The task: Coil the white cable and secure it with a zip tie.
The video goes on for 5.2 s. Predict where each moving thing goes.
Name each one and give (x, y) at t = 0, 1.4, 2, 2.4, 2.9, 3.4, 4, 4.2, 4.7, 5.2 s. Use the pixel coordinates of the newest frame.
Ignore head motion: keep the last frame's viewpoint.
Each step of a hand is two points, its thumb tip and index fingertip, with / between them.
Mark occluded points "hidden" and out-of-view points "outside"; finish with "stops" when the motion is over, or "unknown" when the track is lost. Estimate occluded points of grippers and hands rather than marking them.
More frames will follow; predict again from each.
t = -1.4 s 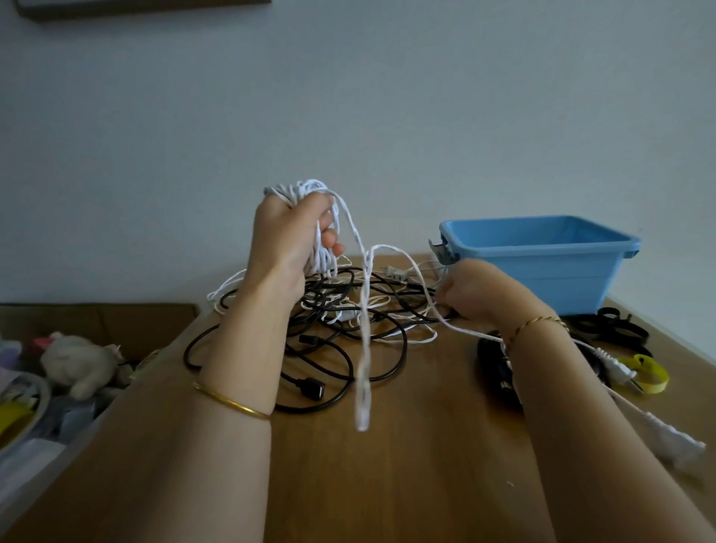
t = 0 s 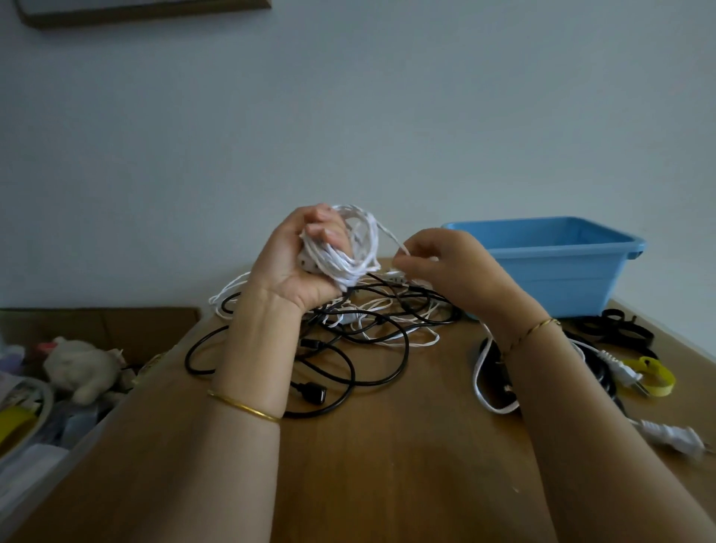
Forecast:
long white extension cable: (345, 246) (305, 249) (344, 278) (339, 279) (329, 245) (351, 282) (342, 245) (315, 241) (339, 243) (377, 312)
left hand: (349, 218)/(330, 220) (302, 219)/(309, 219) (383, 271)/(375, 303) (360, 288)/(355, 302) (346, 254)/(342, 273) (376, 270)/(372, 283) (338, 214)/(332, 220) (297, 200)/(293, 218) (372, 240)/(366, 264) (409, 307)/(396, 325)
right hand: (393, 258)/(398, 267) (394, 275)/(363, 271) (467, 251)/(461, 228) (485, 242)/(501, 229) (380, 279)/(370, 288) (430, 185)/(370, 242) (385, 276)/(380, 301) (376, 311)/(369, 320) (369, 275)/(394, 307) (454, 208)/(448, 224)

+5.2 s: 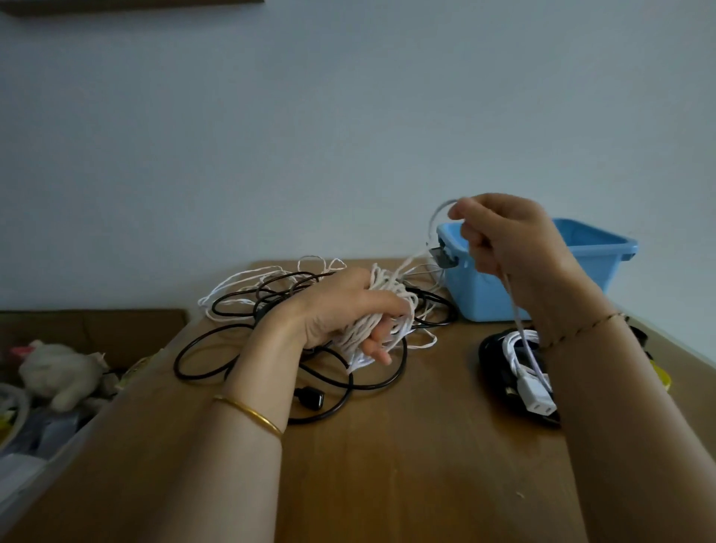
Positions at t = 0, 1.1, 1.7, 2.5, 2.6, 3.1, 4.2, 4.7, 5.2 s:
long white extension cable: (378, 313) (379, 291) (373, 269) (378, 280) (380, 276) (401, 259) (388, 261) (391, 284) (392, 274)
left hand: (410, 308)/(399, 327) (394, 227)/(398, 281) (370, 224)/(369, 238) (386, 235)/(377, 248) (381, 231)/(376, 246) (385, 225)/(386, 244) (386, 212)/(371, 218) (402, 259)/(381, 230) (390, 247)/(400, 222)
right hand: (457, 207)/(451, 223) (399, 248)/(399, 252) (395, 250)/(383, 254) (377, 268)/(353, 268) (381, 257)/(364, 262) (396, 257)/(408, 254) (401, 261)/(407, 262) (392, 252)/(400, 261) (387, 247)/(389, 234)

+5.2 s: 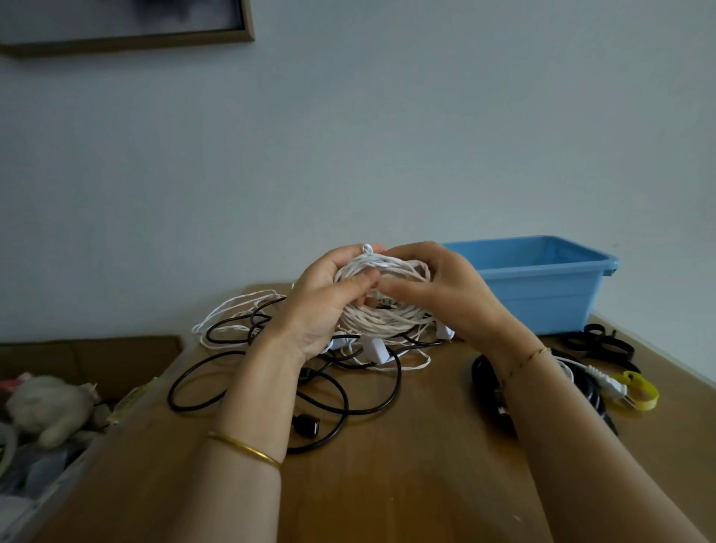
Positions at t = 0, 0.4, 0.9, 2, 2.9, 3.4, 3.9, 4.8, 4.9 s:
long white extension cable: (381, 300) (387, 316) (388, 306) (384, 304) (518, 321) (469, 316) (417, 323) (418, 306) (418, 306)
yellow cable tie strap: (640, 391) (640, 391) (640, 391) (640, 391) (633, 394) (563, 263) (420, 316) (433, 283) (431, 283)
left hand: (379, 273)/(388, 249) (387, 289)/(391, 252) (379, 271)/(388, 255) (368, 243)/(376, 256) (503, 268)/(503, 271) (451, 259)/(455, 271) (415, 260)/(412, 267) (422, 248)/(402, 232) (420, 248)/(396, 232)
right hand: (375, 275)/(377, 262) (410, 257)/(405, 261) (406, 251)/(404, 263) (387, 256)/(378, 260) (629, 390)/(637, 396) (559, 264)/(521, 256) (433, 306)/(419, 316) (431, 292)/(449, 288) (425, 302)/(447, 294)

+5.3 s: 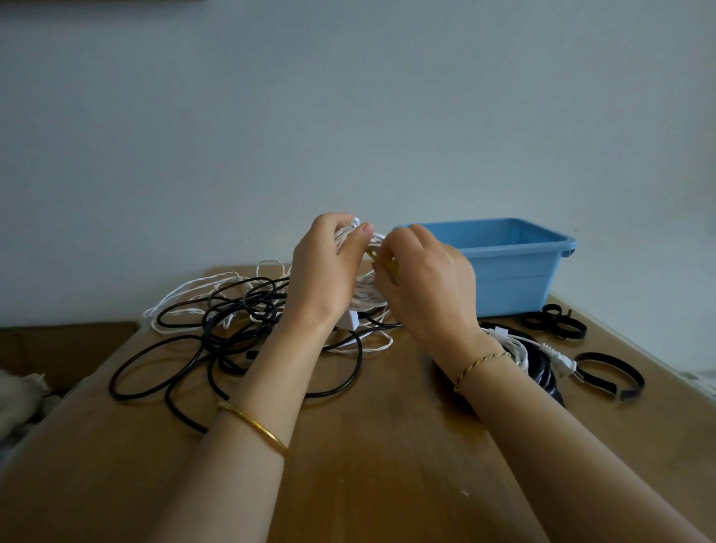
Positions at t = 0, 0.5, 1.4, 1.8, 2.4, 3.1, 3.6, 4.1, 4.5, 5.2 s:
long white extension cable: (367, 280) (381, 284) (400, 317) (388, 313) (379, 309) (391, 303) (395, 303) (407, 314) (395, 315) (361, 300)
yellow cable tie strap: (387, 264) (388, 251) (398, 256) (380, 274) (372, 264) (398, 261) (406, 257) (422, 259) (399, 263) (360, 258)
left hand: (366, 220)/(355, 215) (382, 231)/(384, 227) (395, 257)/(403, 264) (377, 258)/(383, 261) (366, 249)/(373, 255) (393, 255)/(388, 259) (399, 262)/(394, 259) (408, 264)/(397, 270) (389, 263)/(377, 269) (354, 257)/(347, 256)
right hand: (384, 261)/(392, 260) (375, 264)/(380, 228) (411, 219)/(406, 225) (424, 232)/(409, 201) (374, 272)/(381, 270) (388, 262)/(391, 256) (406, 238)/(402, 254) (433, 230)/(423, 251) (406, 233)/(399, 258) (356, 261)/(355, 265)

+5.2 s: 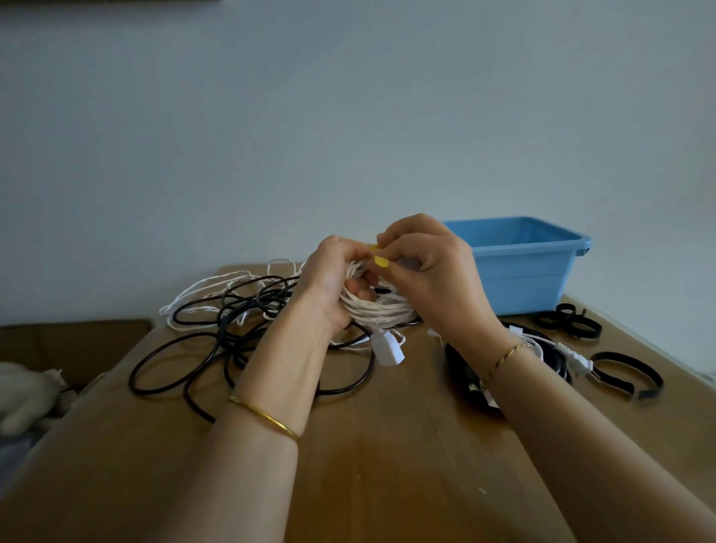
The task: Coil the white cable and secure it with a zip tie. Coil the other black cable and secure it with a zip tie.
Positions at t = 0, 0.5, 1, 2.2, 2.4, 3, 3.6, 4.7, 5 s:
long white extension cable: (377, 298) (377, 294) (404, 294) (400, 311) (392, 309) (416, 307) (429, 331) (537, 299) (527, 337)
yellow cable tie strap: (379, 256) (378, 253) (394, 272) (406, 268) (405, 268) (418, 271) (430, 298) (495, 267) (498, 309)
left hand: (369, 256)/(363, 254) (374, 238)/(372, 248) (390, 241)/(382, 248) (401, 245)/(392, 248) (404, 248)/(396, 256) (417, 260)/(418, 259) (436, 290)/(434, 285) (469, 273)/(482, 280) (460, 308)/(458, 314)
right hand: (372, 259)/(371, 264) (377, 256)/(368, 255) (400, 244)/(407, 226) (385, 270)/(407, 252) (385, 272)/(405, 254) (415, 267)/(415, 283) (416, 298)/(416, 300) (496, 278)/(497, 281) (494, 308)/(504, 315)

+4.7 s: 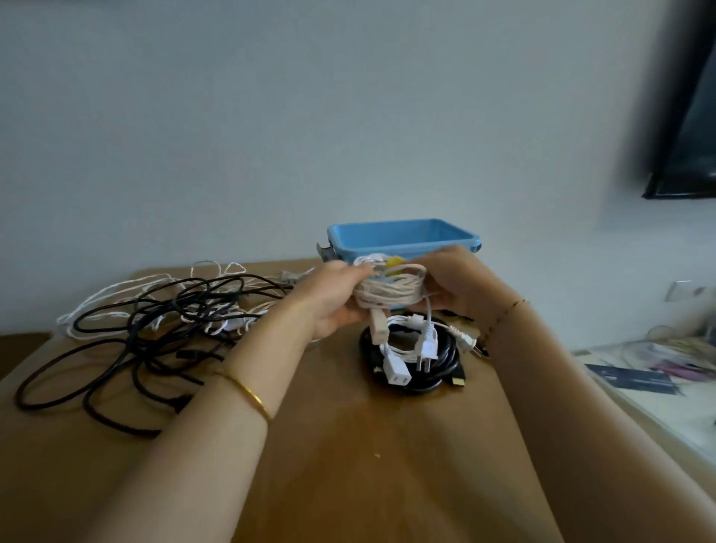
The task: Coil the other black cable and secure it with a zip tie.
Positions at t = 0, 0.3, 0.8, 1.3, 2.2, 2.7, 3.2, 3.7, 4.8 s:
long white extension cable: (389, 284) (399, 317) (393, 316) stops
yellow cable tie strap: (395, 263) (403, 300) hidden hidden hidden hidden hidden hidden hidden
black USB extension cable: (162, 336) (162, 336) (162, 336) (101, 367) outside outside outside hidden (120, 324)
left hand: (374, 269)/(384, 274) (370, 300)/(371, 307) (228, 343)/(218, 339) (160, 416)/(180, 386) (85, 349)/(98, 358) outside outside (138, 270)/(183, 288) (187, 249)/(188, 215)
right hand: (397, 272)/(398, 275) (400, 300)/(409, 305) (328, 264)/(313, 263) (249, 359)/(253, 356) (332, 250)/(324, 244) (282, 292)/(278, 248) (60, 192)/(50, 206) (256, 201)/(239, 205) (242, 301)/(236, 307)

